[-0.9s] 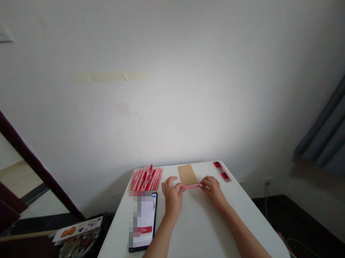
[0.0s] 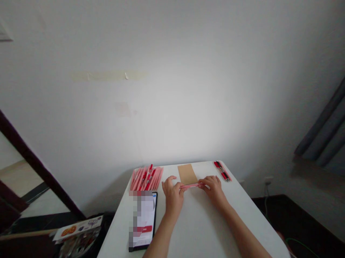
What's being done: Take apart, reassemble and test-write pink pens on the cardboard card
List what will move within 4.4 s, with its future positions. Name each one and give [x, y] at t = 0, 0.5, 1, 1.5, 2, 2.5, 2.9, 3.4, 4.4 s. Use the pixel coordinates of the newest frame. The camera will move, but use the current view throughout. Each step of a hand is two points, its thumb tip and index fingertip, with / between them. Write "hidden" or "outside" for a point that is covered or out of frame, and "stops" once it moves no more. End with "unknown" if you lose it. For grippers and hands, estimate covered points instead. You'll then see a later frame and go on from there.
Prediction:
pink pen: [192, 186] [194, 184] [201, 184] [211, 184] [210, 184] [210, 184] [210, 184] [210, 181] [206, 179]
brown cardboard card: [187, 173] [187, 173] [187, 173] [187, 173] [187, 173] [187, 173] [187, 173] [188, 175] [190, 185]
left hand: [183, 187]/[184, 187] [186, 187]/[185, 186] [192, 192]/[190, 187] [194, 199]/[193, 186] stops
right hand: [199, 184]/[197, 183] [200, 183]/[200, 178] [214, 173]/[208, 174] [220, 173]/[216, 182] [219, 173]/[218, 179] [220, 172]/[218, 179] [218, 174]/[218, 179] [213, 175]/[213, 172] [204, 177]/[201, 182]

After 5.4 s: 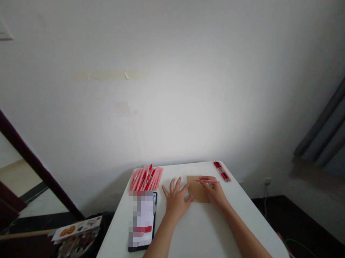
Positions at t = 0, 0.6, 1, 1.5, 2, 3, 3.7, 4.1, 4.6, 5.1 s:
pink pen: [208, 181] [207, 180] [206, 181] [203, 182] [201, 182] [201, 181] [202, 180] [203, 180] [206, 179] [212, 177]
brown cardboard card: [198, 189] [199, 194] [201, 196] [199, 197] [199, 196] [199, 196] [199, 196] [199, 196] [199, 196] [197, 192]
left hand: [192, 197]/[189, 184] [192, 198]/[189, 192] [192, 197]/[191, 191] [190, 196]/[188, 186] [190, 196]/[188, 186] [190, 195]/[187, 186] [190, 196]/[187, 186] [190, 196]/[187, 186] [191, 196]/[188, 185] [187, 193]/[185, 183]
right hand: [201, 181]/[200, 180] [200, 182]/[199, 182] [198, 183]/[197, 184] [195, 185]/[194, 186] [193, 185]/[192, 186] [194, 184]/[193, 186] [196, 183]/[195, 184] [197, 183]/[196, 184] [197, 180]/[196, 182] [209, 175]/[205, 175]

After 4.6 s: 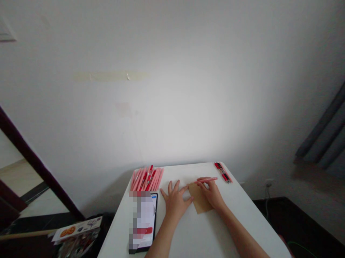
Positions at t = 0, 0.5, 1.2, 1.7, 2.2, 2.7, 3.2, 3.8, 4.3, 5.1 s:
pink pen: [207, 180] [214, 179] [215, 182] [215, 183] [212, 180] [210, 181] [196, 184] [193, 187] [201, 181] [215, 174]
brown cardboard card: [201, 197] [199, 194] [199, 193] [197, 192] [192, 186] [188, 182] stops
left hand: [193, 198]/[189, 186] [188, 195]/[186, 184] [192, 198]/[186, 183] [190, 196]/[187, 186] [185, 189]/[183, 182] [180, 186]/[181, 180] [183, 188]/[183, 178] [185, 186]/[187, 184] [188, 178]/[190, 175] [206, 168]/[207, 166]
right hand: [199, 182]/[198, 183] [211, 176]/[207, 176] [224, 173]/[218, 182] [224, 171]/[218, 184] [212, 176]/[209, 172] [209, 178]/[206, 173] [198, 187]/[196, 186] [201, 188]/[197, 187] [210, 183]/[206, 182] [224, 177]/[221, 177]

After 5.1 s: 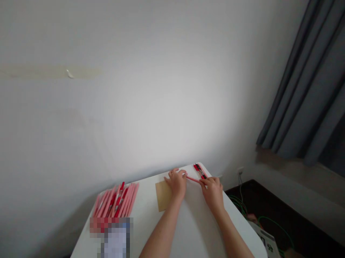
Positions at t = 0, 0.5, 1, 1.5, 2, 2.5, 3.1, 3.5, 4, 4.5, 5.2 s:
pink pen: [194, 180] [198, 175] [198, 173] [198, 173] [199, 173] [199, 178] stops
pink pen with white refill: hidden hidden hidden hidden hidden hidden hidden [133, 198] [137, 197] [140, 198] [164, 198]
left hand: [185, 174]/[185, 172] [191, 173]/[191, 171] [194, 171]/[193, 170] [193, 172]/[193, 170] [192, 173]/[191, 170] [177, 181]/[177, 177] [147, 202]/[148, 202] [144, 207]/[138, 201] [142, 209]/[141, 202] [139, 210]/[141, 201] [157, 205]/[160, 198]
right hand: [202, 181]/[200, 181] [203, 179]/[202, 181] [203, 178]/[202, 180] [203, 178]/[203, 180] [204, 179]/[203, 179] [194, 184]/[190, 183] [170, 197]/[165, 196] [168, 200]/[164, 199] [173, 197]/[169, 196] [175, 195]/[171, 194] [180, 193]/[175, 184]

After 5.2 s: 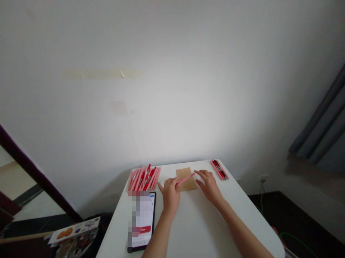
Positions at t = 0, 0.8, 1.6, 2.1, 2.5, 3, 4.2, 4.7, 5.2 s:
left hand: [177, 184]/[180, 179] [180, 187]/[181, 183] [180, 185]/[182, 183] [179, 186]/[182, 186] [178, 185]/[181, 189] [179, 186]/[181, 184] stops
right hand: [198, 180]/[194, 171] [199, 182]/[196, 180] [200, 181]/[197, 182] [199, 181]/[197, 182] [198, 181]/[196, 181] stops

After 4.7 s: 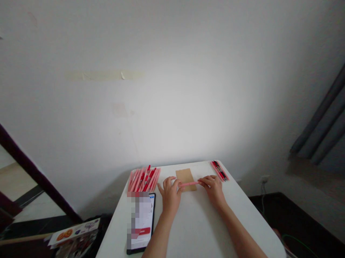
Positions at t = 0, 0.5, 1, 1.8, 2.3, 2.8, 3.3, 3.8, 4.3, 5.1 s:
pink pen with white refill: [188, 184] [188, 184] [188, 185] [187, 185] [187, 184] [186, 183] [184, 183] [182, 182] [175, 179] [171, 181]
pink pen barrel: hidden hidden hidden hidden hidden hidden [199, 180] [200, 178] [194, 184] [190, 185]
left hand: [181, 188]/[181, 184] [179, 185]/[181, 186] [181, 189]/[182, 185] [182, 189]/[182, 184] [180, 186]/[182, 185] [178, 186]/[181, 185] [177, 185]/[179, 184] [176, 184]/[178, 183] [171, 183]/[172, 184] [172, 183]/[169, 186]
right hand: [200, 181]/[197, 180] [200, 181]/[197, 180] [200, 181]/[198, 180] [200, 181]/[197, 180] [200, 181]/[197, 180] [201, 179]/[198, 179] [203, 178]/[200, 178] [205, 177]/[202, 177] [199, 182]/[196, 181] [194, 185]/[192, 183]

